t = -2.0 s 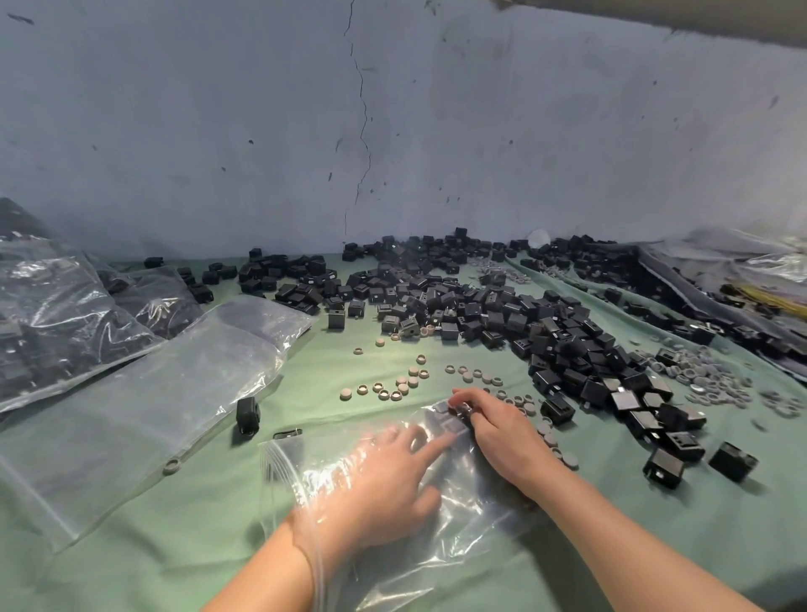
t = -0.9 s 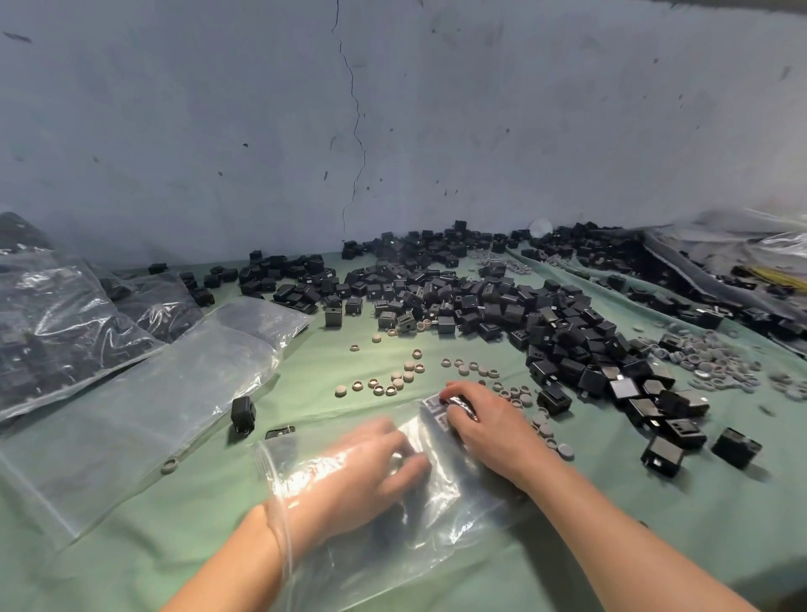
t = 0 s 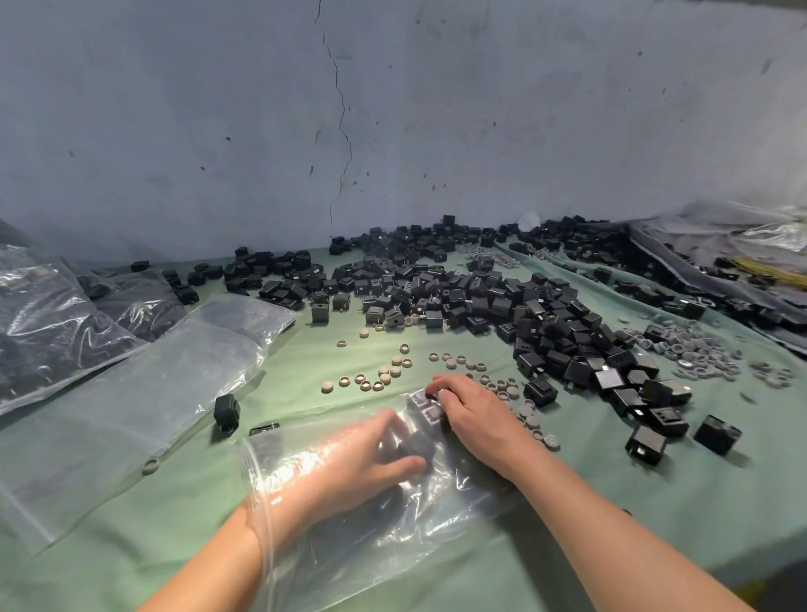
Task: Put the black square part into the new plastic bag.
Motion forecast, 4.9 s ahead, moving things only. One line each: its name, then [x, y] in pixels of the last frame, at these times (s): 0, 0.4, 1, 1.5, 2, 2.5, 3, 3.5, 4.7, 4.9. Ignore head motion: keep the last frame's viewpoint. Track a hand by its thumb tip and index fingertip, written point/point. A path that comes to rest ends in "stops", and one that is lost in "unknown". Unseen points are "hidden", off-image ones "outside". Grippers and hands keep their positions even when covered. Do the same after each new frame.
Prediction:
black square part: [416, 448] [425, 451] [434, 443] [436, 441] [442, 436] hidden hidden hidden [450, 431] [450, 431]
black square part: hidden hidden hidden hidden [399, 499] [399, 499] [399, 499] [391, 489] [413, 477] [418, 478]
left hand: [427, 460]/[419, 443] [415, 466]/[420, 450] [440, 466]/[413, 461] [432, 457]/[425, 450] [438, 448]/[425, 436] [431, 436]/[402, 430] [402, 461]/[409, 453] [421, 491]/[430, 467] [423, 511]/[419, 461] [424, 496]/[429, 469]
right hand: [440, 389]/[423, 389] [438, 380]/[426, 389] [441, 378]/[427, 389] [450, 397]/[428, 388] [452, 403]/[427, 391] [421, 402]/[419, 375] [416, 404]/[419, 371] [416, 403]/[419, 372] [482, 369]/[462, 370] [500, 386]/[481, 382]

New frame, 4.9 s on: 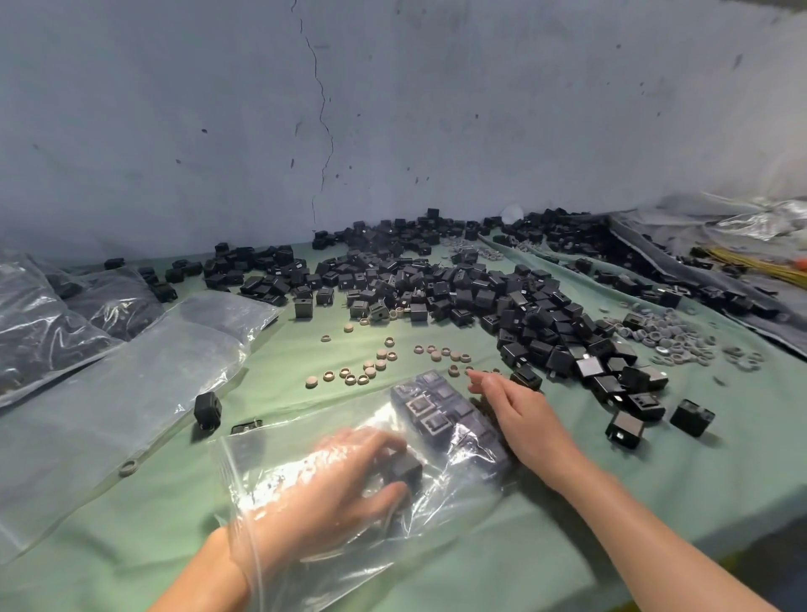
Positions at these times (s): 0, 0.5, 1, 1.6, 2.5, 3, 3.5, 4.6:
clear zip bag being filled: [363, 482] [362, 485] [361, 487] [365, 483] [369, 484] [355, 475] [355, 468] [349, 469]
black square part: [403, 469] [413, 460] [417, 457] [432, 460] [452, 440] [445, 441] stops
black square part: hidden hidden hidden hidden hidden hidden [276, 470] [348, 461]
left hand: [410, 487]/[414, 461] [411, 448]/[426, 466] [413, 428]/[426, 438] [426, 478]/[430, 456] [450, 448]/[438, 453] [328, 446]/[337, 445] [278, 475]/[282, 436] [351, 469]/[372, 458]
right hand: [484, 377]/[465, 373] [496, 377]/[478, 374] [497, 376]/[478, 369] [498, 373]/[477, 369] [493, 378]/[473, 374] [461, 388]/[449, 374] [495, 389]/[473, 377] [497, 389]/[471, 388]

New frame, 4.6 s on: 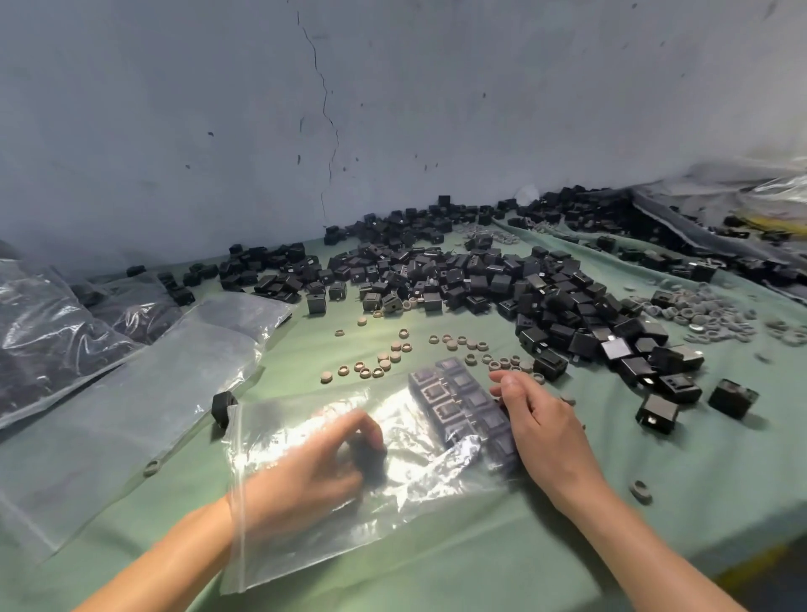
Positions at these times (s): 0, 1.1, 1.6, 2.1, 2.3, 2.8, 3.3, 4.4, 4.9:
clear zip bag being filled: [368, 464] [370, 466] [368, 470] [387, 470] [387, 460] [372, 456] [370, 446] stops
empty clear plastic bag: [132, 409] [132, 409] [132, 409] [132, 409] [132, 409] [132, 409] [132, 409] [81, 391] [60, 365]
black square part: [367, 457] [427, 453] [476, 468] [492, 456] [486, 455] [486, 455] hidden hidden hidden
left hand: [369, 465]/[389, 454] [428, 468]/[442, 450] [461, 476]/[450, 475] [450, 458]/[457, 447] [350, 424]/[366, 422] [203, 406]/[215, 394] [265, 430]/[276, 393] [235, 331]/[200, 321] [219, 288]/[205, 285]
right hand: [516, 377]/[489, 377] [504, 382]/[484, 382] [506, 385]/[489, 385] [507, 387]/[490, 389] [510, 382]/[490, 394] [482, 374]/[467, 367] [354, 331]/[350, 316] [297, 315]/[305, 286] [294, 317]/[298, 291]

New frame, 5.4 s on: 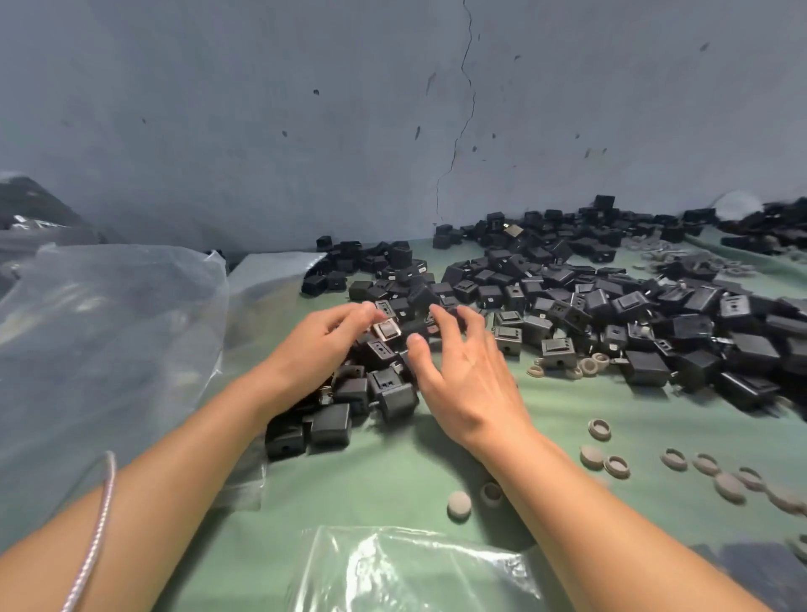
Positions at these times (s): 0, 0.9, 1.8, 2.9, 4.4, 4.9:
clear zip bag being filled: [460, 583] [460, 583] outside outside outside outside
empty clear plastic bag: [101, 379] [41, 486] stops
handful of black square parts: [359, 385] [362, 434] [325, 490] [333, 454] outside outside
left hand: [372, 307]/[392, 317] [337, 500]/[333, 397] [327, 569]/[316, 437] [395, 516]/[365, 431] outside/[227, 562] outside
right hand: [413, 334]/[431, 302] [431, 385]/[449, 327] outside outside unknown

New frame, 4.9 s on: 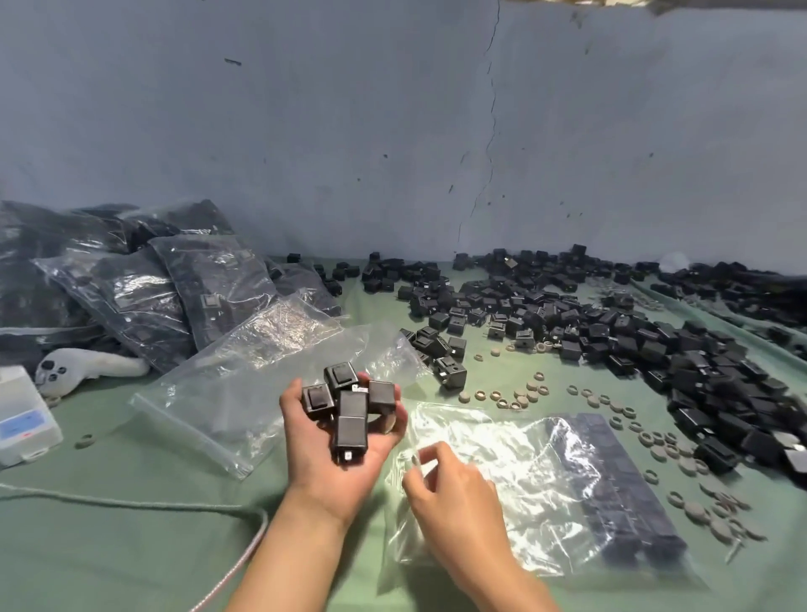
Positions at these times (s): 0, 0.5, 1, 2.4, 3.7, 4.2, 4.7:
clear zip bag being filled: [530, 495] [535, 490] [539, 493] [544, 493] [512, 494] [507, 493] [505, 493]
handful of black square parts: [349, 406] [378, 445] [406, 457] hidden [473, 491] [474, 512] [474, 512]
left hand: [310, 370]/[354, 372] [340, 410]/[378, 401] [376, 412]/[396, 402] [431, 433]/[446, 427] [506, 446]/[504, 438] [498, 446]/[513, 425] [500, 460]/[498, 456]
right hand: [408, 460]/[408, 457] [448, 453]/[439, 457] [450, 448]/[444, 455] [429, 444]/[426, 433] [563, 421]/[560, 392] stops

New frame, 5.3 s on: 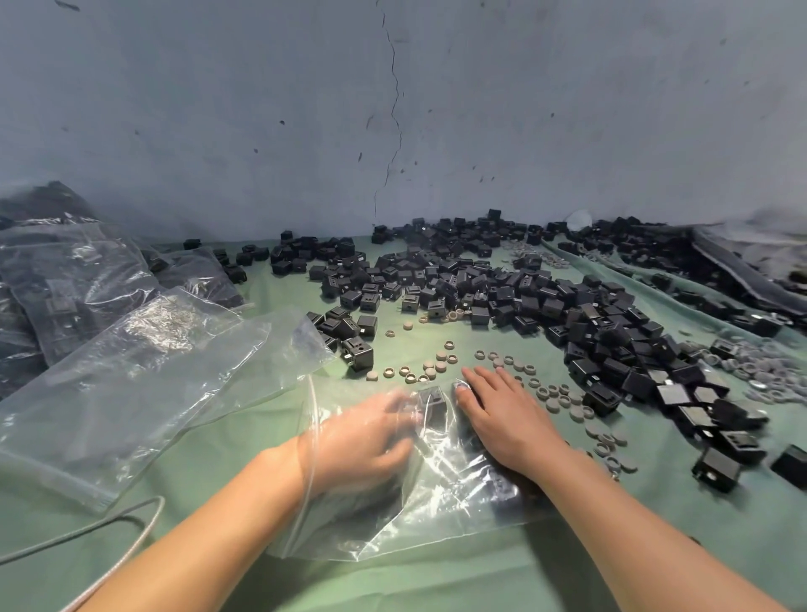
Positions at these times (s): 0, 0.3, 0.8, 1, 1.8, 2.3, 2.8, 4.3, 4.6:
black square part: hidden hidden hidden hidden [398, 454] [421, 428] [424, 427] [457, 410] [456, 409]
left hand: [415, 431]/[420, 431] [420, 444]/[427, 402] [412, 433]/[421, 418] [393, 421]/[406, 425] [419, 452]/[384, 456] [424, 434]/[420, 414] [417, 442]/[404, 426] [402, 421]/[416, 405] [373, 454]/[376, 456]
right hand: [460, 386]/[463, 362] [465, 381]/[461, 373] [436, 405]/[448, 366] [439, 408]/[433, 368] [448, 404]/[429, 377] [463, 392]/[449, 353] [461, 384]/[464, 341] [440, 408]/[429, 377] [439, 408]/[430, 377]

